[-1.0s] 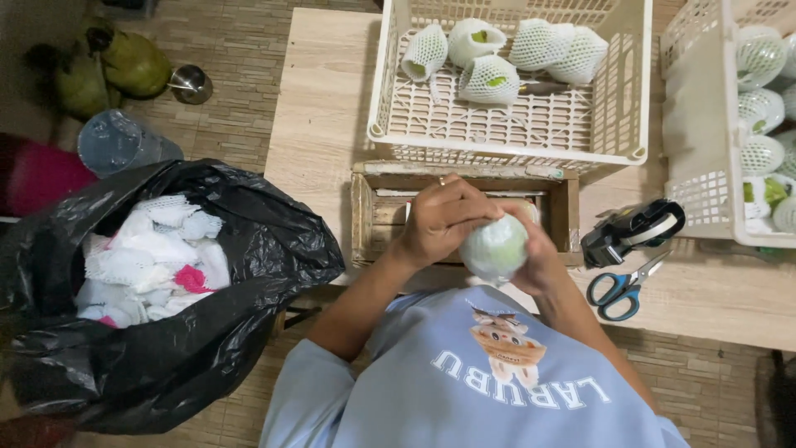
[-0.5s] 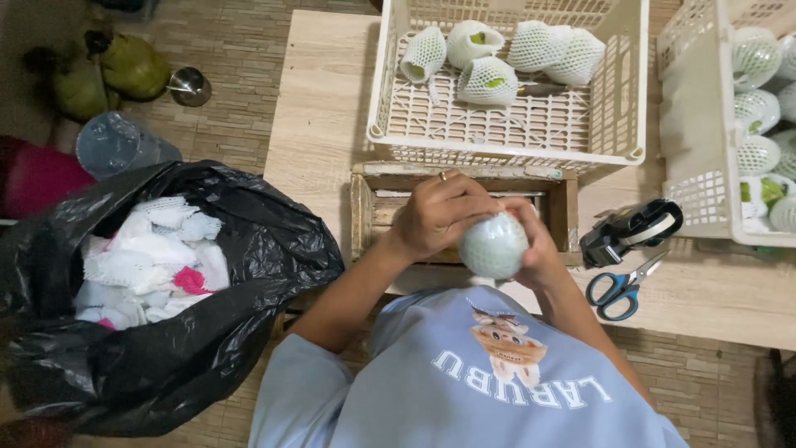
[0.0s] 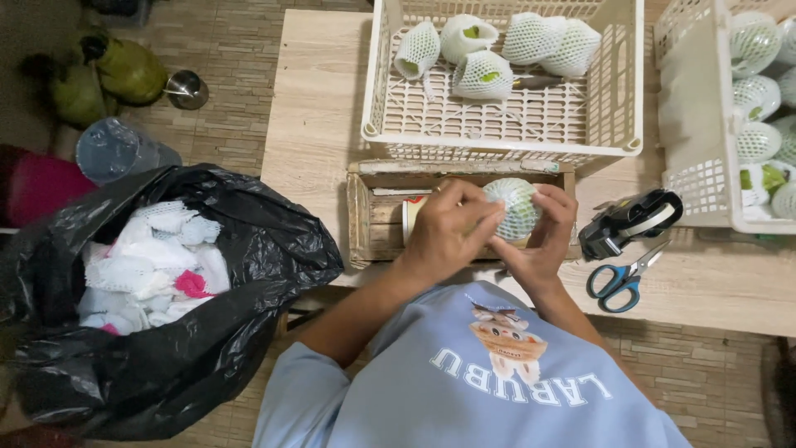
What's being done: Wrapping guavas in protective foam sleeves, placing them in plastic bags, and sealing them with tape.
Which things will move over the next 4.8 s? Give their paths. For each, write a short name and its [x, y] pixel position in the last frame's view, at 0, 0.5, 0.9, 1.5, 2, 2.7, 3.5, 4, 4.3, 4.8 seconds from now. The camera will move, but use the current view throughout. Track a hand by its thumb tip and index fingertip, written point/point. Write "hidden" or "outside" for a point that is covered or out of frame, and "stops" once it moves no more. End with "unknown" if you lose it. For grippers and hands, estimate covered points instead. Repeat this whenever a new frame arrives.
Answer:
guava in foam net and clear plastic wrap: [511, 209] [570, 211] [697, 176] [683, 192] [678, 181] [682, 169] [696, 174] [674, 189] [657, 186] [655, 191]
black tape dispenser: [631, 223] [631, 223] [631, 223] [645, 252] [636, 236] [613, 233] stops
left hand: [501, 216]/[500, 211] [552, 203]/[561, 198] [678, 180]/[671, 183] [685, 196]/[664, 192] [670, 188]/[657, 180] [678, 178]/[661, 166] [688, 184]/[686, 144] [675, 214]/[679, 144] [655, 212]/[659, 150] [646, 226]/[656, 153]
right hand: [484, 226]/[537, 198] [571, 253]/[630, 203] [628, 244]/[616, 246] [632, 255]/[622, 257] [650, 233]/[647, 235] [630, 264]/[618, 265] [645, 259]/[638, 274] [678, 213]/[672, 233] [677, 232]/[675, 256] [653, 213]/[659, 234]

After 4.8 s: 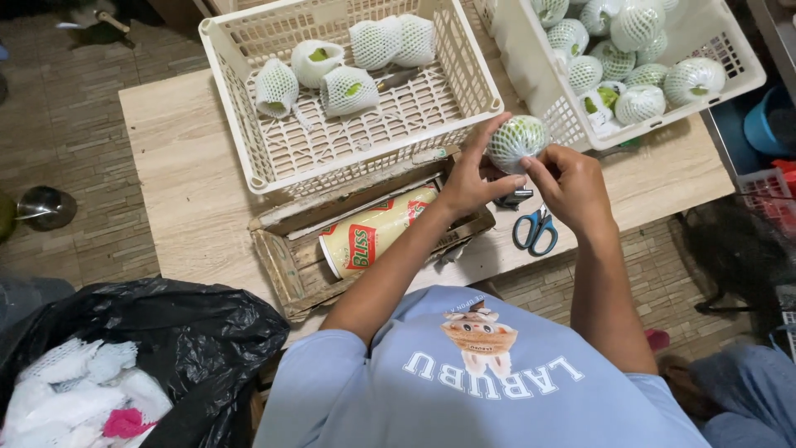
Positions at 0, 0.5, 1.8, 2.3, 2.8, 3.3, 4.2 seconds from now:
guava in foam net and clear plastic wrap: [517, 143] [508, 150] [501, 185] [502, 184] [498, 189] [494, 189] [469, 210]
left hand: [523, 175]/[505, 112] [508, 152]/[499, 117] [472, 189]/[474, 185] [460, 185]/[448, 183] [466, 184]/[460, 181] [453, 188]/[458, 183] [446, 190]/[454, 183]
right hand: [525, 162]/[537, 177] [521, 170]/[530, 183] [509, 206]/[506, 148] [497, 213]/[518, 151] [486, 216]/[513, 156] [493, 210]/[513, 155] [498, 185]/[458, 184]

